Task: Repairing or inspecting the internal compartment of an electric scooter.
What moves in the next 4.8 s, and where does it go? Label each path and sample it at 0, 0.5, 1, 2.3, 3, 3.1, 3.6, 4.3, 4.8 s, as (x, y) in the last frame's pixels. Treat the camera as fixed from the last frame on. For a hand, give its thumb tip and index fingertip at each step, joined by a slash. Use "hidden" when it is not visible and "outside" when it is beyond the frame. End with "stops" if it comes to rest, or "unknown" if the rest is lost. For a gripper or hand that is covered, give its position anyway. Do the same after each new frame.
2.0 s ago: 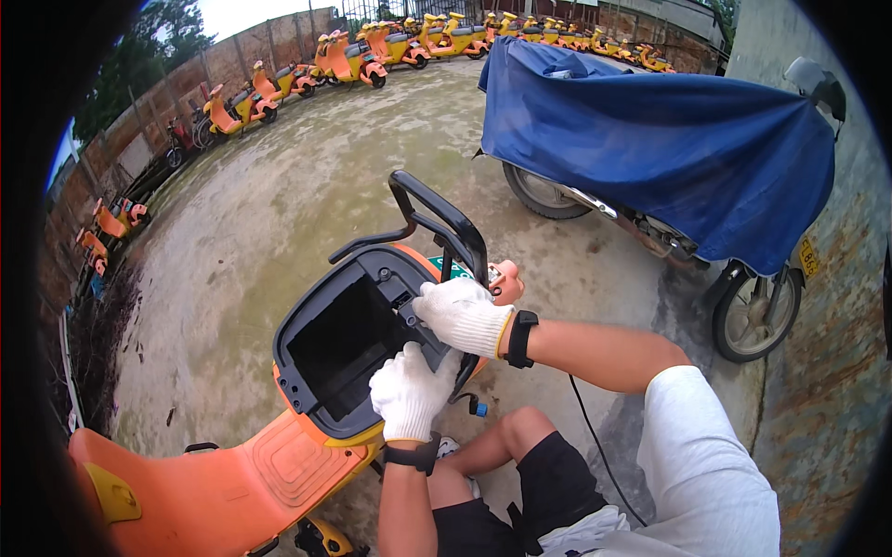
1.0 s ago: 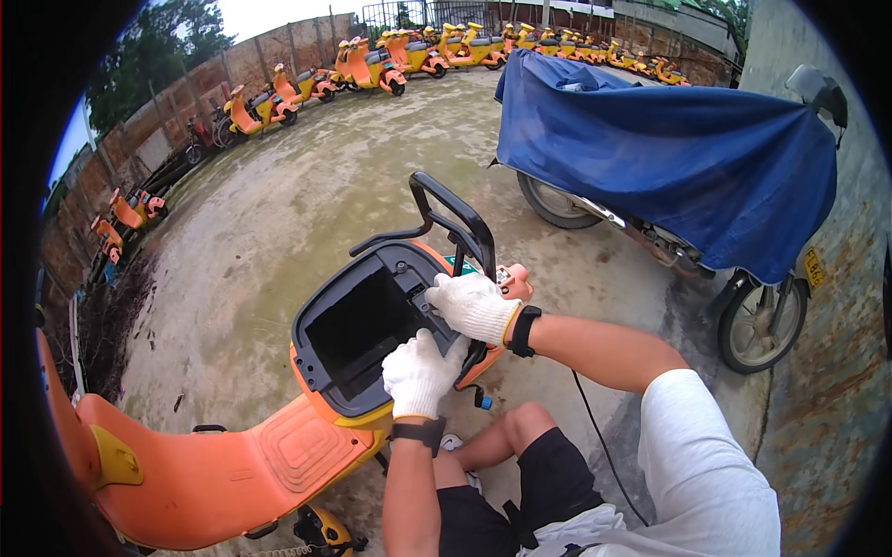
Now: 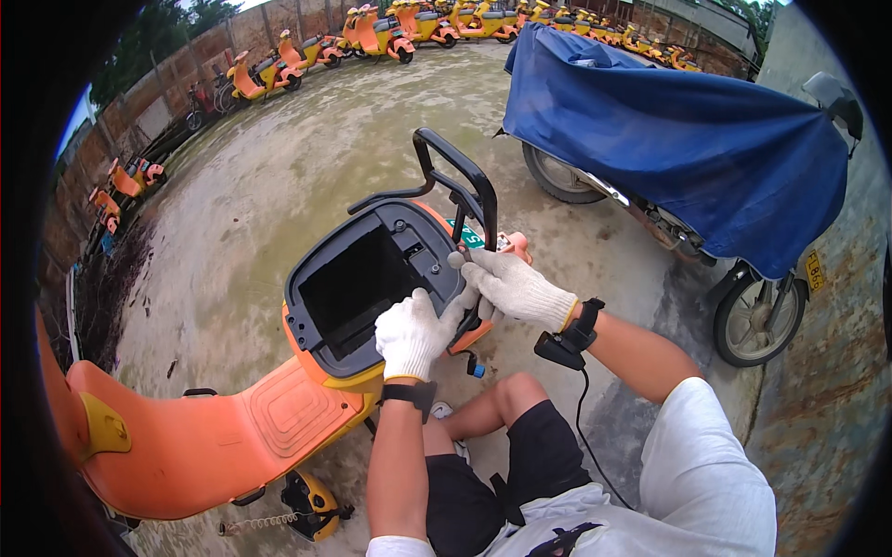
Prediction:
metal socket wrench: (466, 266) (460, 268) (456, 267) (469, 265) (441, 291) (418, 283) (401, 274) (456, 279) (403, 267)
left hand: (461, 302)/(423, 314) (464, 301)/(425, 312) (466, 300)/(427, 310) (432, 335)/(394, 317) (430, 336)/(392, 321) (418, 335)/(391, 320) (430, 333)/(394, 322) (432, 337)/(389, 321) (401, 334)/(381, 334)
right hand: (470, 269)/(459, 270) (476, 274)/(464, 277) (459, 266)/(475, 289) (471, 268)/(480, 293) (440, 291)/(451, 318) (399, 290)/(387, 307) (419, 293)/(412, 304) (466, 284)/(486, 309) (371, 285)/(357, 302)

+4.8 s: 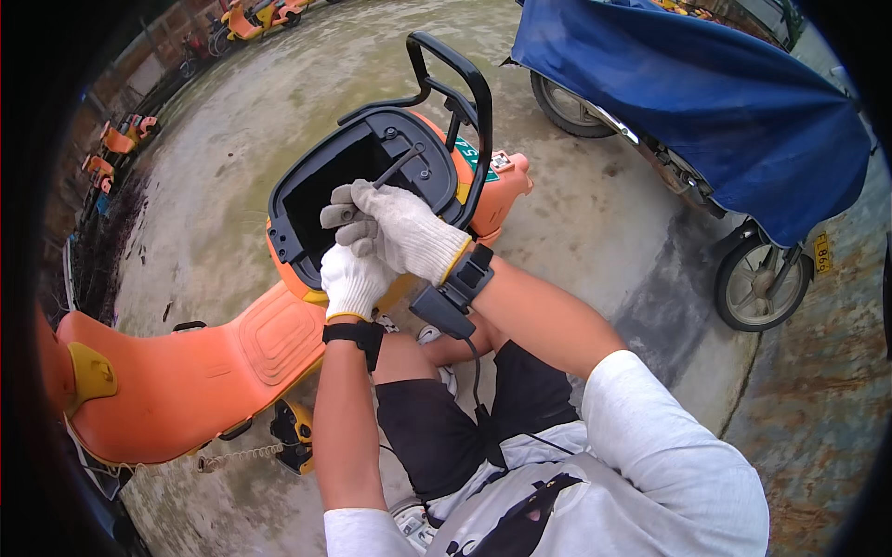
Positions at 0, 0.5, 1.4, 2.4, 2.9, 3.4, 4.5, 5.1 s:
metal socket wrench: (394, 168) (459, 177) (425, 171) (457, 184) (345, 189) (454, 170) (416, 181) (465, 189)
left hand: (391, 244)/(371, 245) (419, 244)/(383, 233) (404, 241)/(380, 244) (422, 248)/(379, 229) (413, 245)/(392, 238) (414, 247)/(373, 231) (403, 245)/(383, 239) (424, 244)/(381, 228)
right hand: (359, 187)/(343, 205) (486, 179)/(494, 198) (371, 179)/(359, 183) (466, 187)/(482, 217) (359, 213)/(344, 225) (473, 170)/(499, 192) (376, 196)/(365, 203) (486, 182)/(491, 203)

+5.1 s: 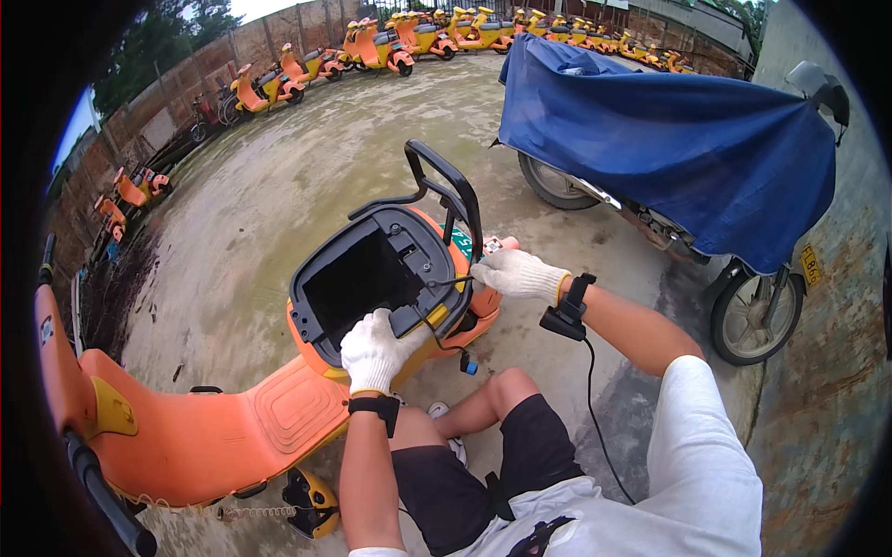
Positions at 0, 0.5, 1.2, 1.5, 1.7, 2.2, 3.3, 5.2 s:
metal socket wrench: (456, 280) (448, 271) (412, 273) (404, 284) (449, 272) (445, 272) (442, 281) (383, 303)
right hand: (473, 273)/(479, 290) (463, 269)/(487, 293) (381, 284)/(371, 293) (432, 300)/(430, 309) (468, 269)/(473, 283) (459, 272)/(487, 292) (453, 300)/(465, 309) (404, 322)/(406, 341)

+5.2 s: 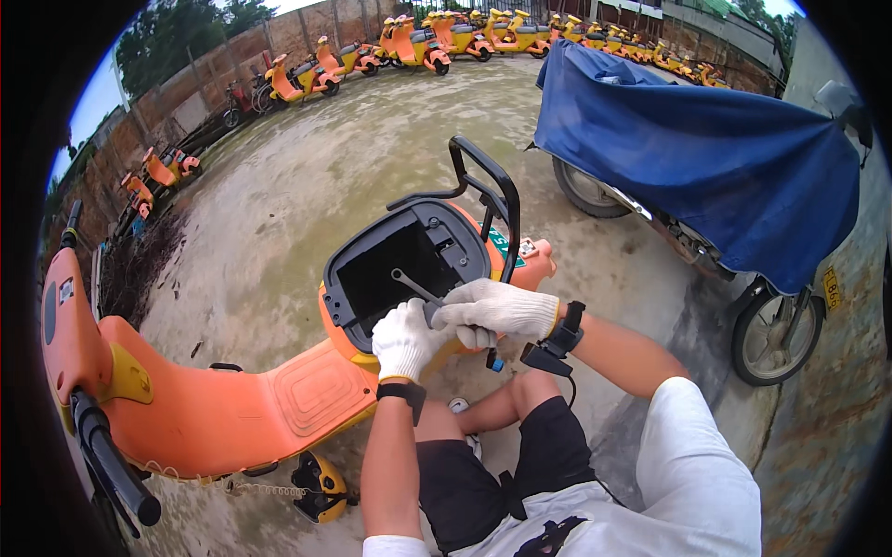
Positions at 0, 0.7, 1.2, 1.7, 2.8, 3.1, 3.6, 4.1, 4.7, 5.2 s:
metal socket wrench: (421, 291) (489, 258) (483, 270) (440, 262) (485, 265) (479, 268) (415, 265) (487, 279) (486, 265) (480, 271)
left hand: (445, 322)/(418, 315) (457, 325)/(420, 309) (455, 326)/(420, 306) (437, 325)/(416, 325) (458, 327)/(421, 306) (458, 324)/(420, 308) (464, 326)/(421, 316) (467, 323)/(429, 309) (456, 326)/(421, 305) (456, 325)/(420, 305)
right hand: (441, 311)/(440, 330) (507, 257)/(524, 279) (498, 277)/(517, 300) (406, 270)/(398, 270) (493, 264)/(517, 290) (485, 275)/(502, 305) (416, 258)/(406, 266) (494, 275)/(489, 290) (498, 262)/(513, 282) (490, 279)/(513, 305)

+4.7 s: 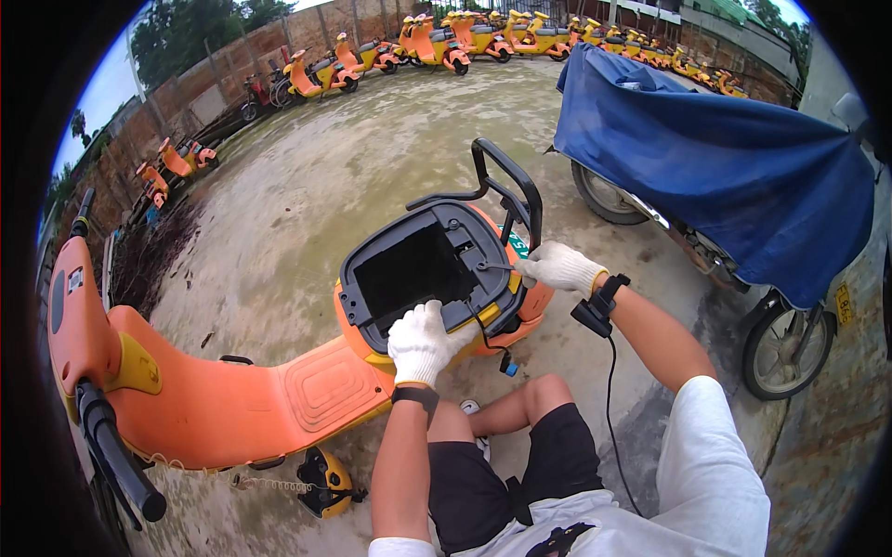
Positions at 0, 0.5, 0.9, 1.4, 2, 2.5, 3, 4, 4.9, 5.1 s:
metal socket wrench: (505, 267) (498, 274) (462, 264) (490, 274) (501, 271) (465, 272) (473, 266) (492, 276) (451, 303) (484, 285)
left hand: (472, 327)/(437, 305) (472, 327)/(436, 305) (464, 325)/(437, 317) (472, 325)/(437, 303) (471, 329)/(435, 305) (461, 328)/(437, 316) (468, 327)/(437, 308) (470, 326)/(436, 304) (444, 330)/(419, 310) (463, 325)/(427, 303)
right hand: (517, 265)/(530, 286) (508, 282)/(529, 309) (437, 279)/(428, 292) (511, 283)/(511, 296) (514, 276)/(533, 296) (432, 283)/(421, 293) (476, 287)/(472, 304) (500, 285)/(510, 314) (459, 334)/(452, 339) (506, 300)/(497, 305)

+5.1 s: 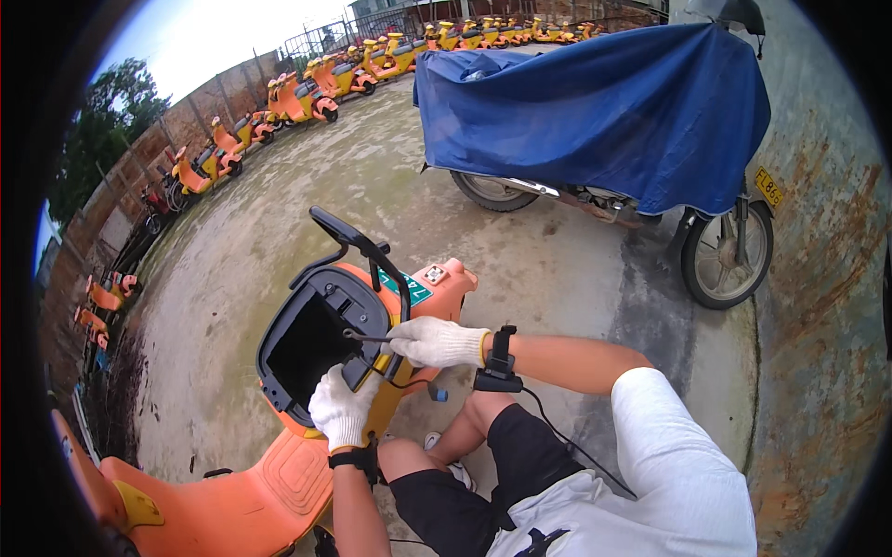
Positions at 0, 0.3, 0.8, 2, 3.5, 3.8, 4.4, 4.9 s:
metal socket wrench: (371, 338) (382, 303) (384, 318) (341, 334) hidden hidden (393, 337) (387, 308)
left hand: (375, 378)/(338, 369) (378, 381)/(340, 371) (380, 378)/(344, 368) (376, 379)/(356, 373) (395, 363)/(359, 365) (394, 358)/(361, 359) (397, 362)/(360, 362) (379, 377)/(343, 371)
right hand: (394, 345)/(393, 351) (385, 307)/(407, 320) (389, 312)/(417, 333) (337, 359)/(337, 374) (410, 269)/(442, 278) (413, 258)/(438, 264) (395, 301)/(395, 315) (401, 307)/(417, 318)

